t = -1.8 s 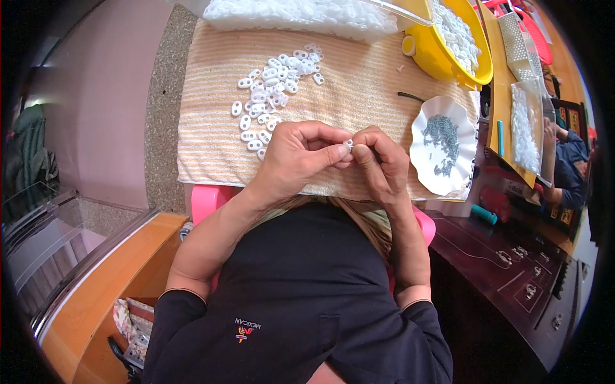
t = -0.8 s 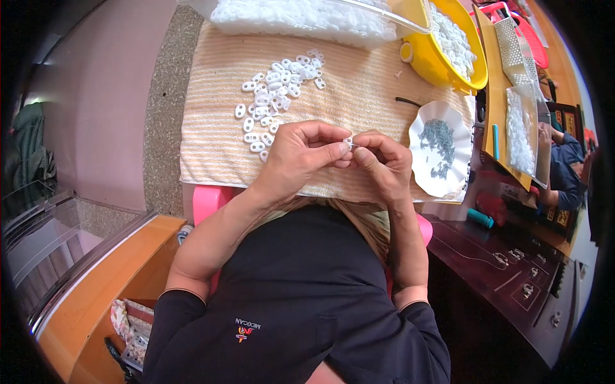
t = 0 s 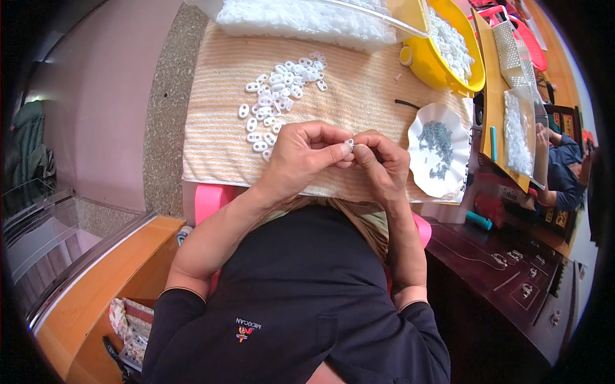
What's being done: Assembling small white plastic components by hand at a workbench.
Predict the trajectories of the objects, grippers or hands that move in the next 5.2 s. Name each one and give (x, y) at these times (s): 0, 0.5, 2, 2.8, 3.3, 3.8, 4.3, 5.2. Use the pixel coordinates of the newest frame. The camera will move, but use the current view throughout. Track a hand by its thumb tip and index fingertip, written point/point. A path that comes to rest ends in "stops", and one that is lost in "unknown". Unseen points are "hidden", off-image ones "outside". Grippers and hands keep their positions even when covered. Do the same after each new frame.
small white plastic insert: (349, 144) (331, 117) (318, 102) (335, 127) (339, 135) (340, 136) (343, 138) (346, 141)
white oval two-hole plastic shell: hidden hidden (342, 134) (356, 130) (356, 135) (352, 137) stops
left hand: (346, 147)/(349, 139) (324, 120)/(330, 111) (311, 106)/(314, 97) (329, 127)/(333, 121) (334, 136)/(338, 127) (335, 137)/(339, 131) (338, 139)/(341, 133) (342, 141)/(344, 136)
right hand: (357, 146)/(353, 145) (361, 147)/(359, 132) (339, 140)/(338, 127) (354, 139)/(354, 121) (355, 144)/(355, 123) (352, 146)/(352, 125) (350, 149)/(350, 126) (353, 152)/(351, 129)

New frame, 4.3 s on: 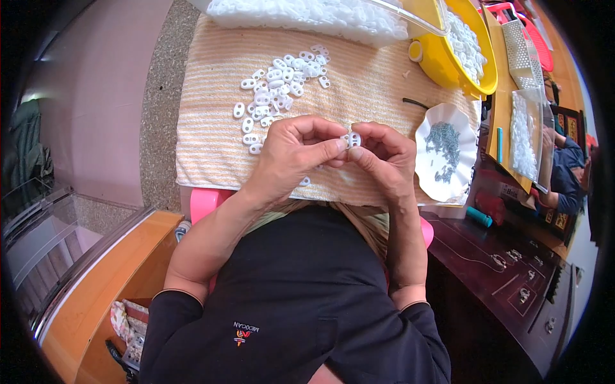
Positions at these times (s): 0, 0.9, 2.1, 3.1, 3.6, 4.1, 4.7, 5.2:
small white plastic insert: hidden hidden hidden hidden hidden hidden (322, 82) (320, 97)
white oval two-hole plastic shell: (317, 165) (317, 165) (317, 165) (317, 165) (317, 165) (326, 156) (322, 134) (322, 134)
left hand: (341, 142)/(344, 135) (345, 145)/(347, 139) (347, 152)/(345, 152) (332, 127)/(335, 131) (295, 92)/(297, 97) (287, 87)/(289, 92) (289, 89)/(293, 93) (308, 97)/(311, 95)
right hand: (354, 152)/(354, 127) (357, 156)/(355, 131) (352, 163)/(353, 141) (470, 83)/(481, 67) (336, 168)/(337, 153) (328, 162)/(329, 148) (331, 89)/(335, 83) (331, 102)/(334, 95)

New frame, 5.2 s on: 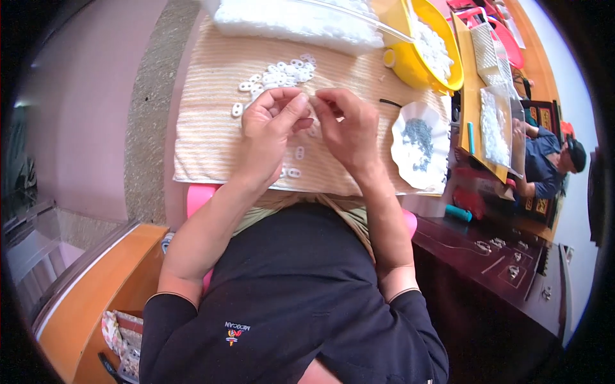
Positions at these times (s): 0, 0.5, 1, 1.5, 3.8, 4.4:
small white plastic insert: (309, 98) (324, 121) (329, 128) (330, 130) stops
left hand: (301, 96)/(303, 95) (316, 116)/(316, 111) (321, 122)/(322, 118) (321, 124)/(323, 120) (332, 136)/(335, 131) (331, 136)/(332, 131)
right hand: (319, 101)/(322, 96) (323, 130)/(328, 120) (418, 155)/(420, 144) (412, 153)/(412, 148) (345, 140)/(340, 137) (339, 138)/(336, 135)

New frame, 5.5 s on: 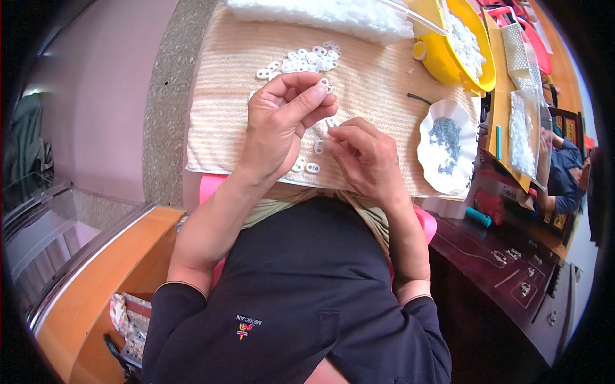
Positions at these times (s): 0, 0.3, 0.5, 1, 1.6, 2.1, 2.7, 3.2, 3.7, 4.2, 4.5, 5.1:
small white plastic insert: (326, 85) (326, 87) (324, 87) (329, 92) (340, 106) (345, 114) (348, 118) (349, 120) (350, 121) (350, 122) (352, 124) (357, 130)
white oval two-hole plastic shell: (332, 122) (331, 123) (329, 123) (342, 124) (356, 116) (363, 115) (364, 117) (362, 119) (359, 121) (359, 122) (359, 123) (364, 128)
left hand: (317, 89)/(317, 80) (318, 93)/(319, 81) (317, 91)/(319, 80) (319, 95)/(321, 86) (331, 109)/(333, 100) (340, 115)/(341, 109) (343, 119)/(344, 114) (344, 120)/(346, 115) (344, 121)/(346, 116) (347, 123)/(348, 118) (346, 125)/(347, 119) (353, 129)/(351, 127)
right hand: (332, 148)/(334, 138) (336, 132)/(340, 122) (335, 131)/(339, 123) (340, 131)/(340, 114) (355, 125)/(353, 107) (363, 125)/(361, 106) (363, 127)/(362, 107) (362, 129)/(361, 109) (358, 131)/(357, 111) (356, 132)/(357, 112) (358, 133)/(358, 114) (363, 138)/(361, 117)

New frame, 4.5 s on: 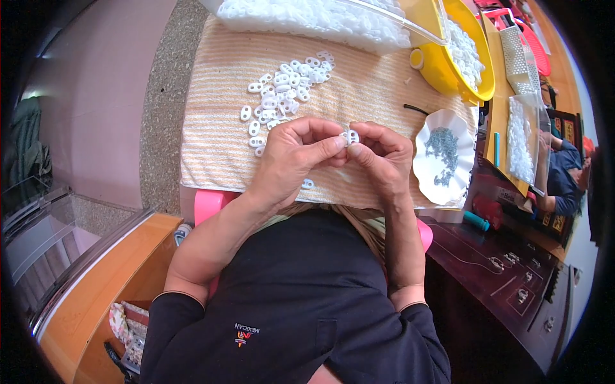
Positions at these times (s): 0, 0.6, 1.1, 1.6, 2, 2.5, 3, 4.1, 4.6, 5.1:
small white plastic insert: (345, 138) (351, 146) (354, 156) (366, 159) hidden hidden hidden hidden hidden hidden
white oval two-hole plastic shell: (353, 137) (357, 144) (359, 155) (371, 160) hidden hidden hidden hidden hidden hidden
white oval two-hole plastic shell: (311, 164) (311, 164) (311, 164) (311, 164) (311, 164) (311, 164) (302, 154) (287, 129) (287, 129) hidden
white oval two-hole plastic shell: (307, 183) (307, 183) (307, 183) (307, 183) (307, 183) (307, 183) (307, 183) (311, 137) hidden hidden
left hand: (339, 140)/(340, 133) (346, 145)/(344, 142) (348, 155)/(348, 156) (354, 157)/(353, 157) (335, 128)/(341, 128) (298, 94)/(301, 95) (286, 88)/(288, 88) (259, 79)/(261, 78) (263, 80)/(266, 80) (312, 99)/(314, 97)
right hand: (352, 147)/(352, 127) (356, 154)/(354, 131) (358, 171)/(357, 141) (363, 166)/(368, 157) (480, 78)/(489, 71) (318, 171)/(321, 155) (316, 167)/(319, 159) (323, 144)/(322, 134) (303, 116)/(306, 109) (325, 118)/(325, 117)

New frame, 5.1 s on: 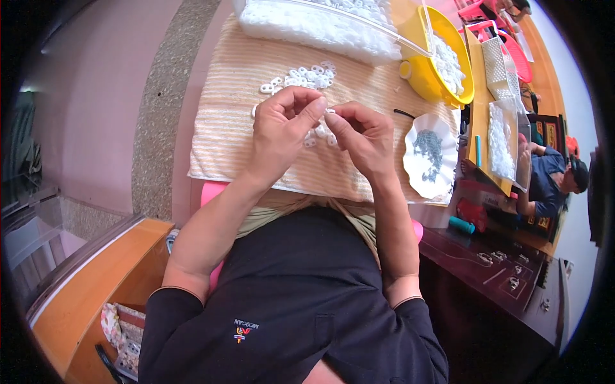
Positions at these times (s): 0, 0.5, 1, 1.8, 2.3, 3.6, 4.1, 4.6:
small white plastic insert: (329, 112) (343, 123) (342, 132) (343, 133) (346, 139) (348, 143) hidden hidden
left hand: (320, 99)/(320, 98) (335, 119)/(339, 116) (336, 125)/(343, 117) (336, 130)/(345, 121) (340, 136)/(343, 130) (345, 144)/(349, 136) (347, 150)/(353, 142) (346, 150)/(350, 142)
right hand: (329, 117)/(328, 117) (344, 126)/(342, 122) (349, 138)/(344, 129) (438, 175)/(439, 167) (425, 173)/(426, 165) (427, 169)/(428, 163) (429, 170)/(430, 162) (425, 166)/(424, 160)

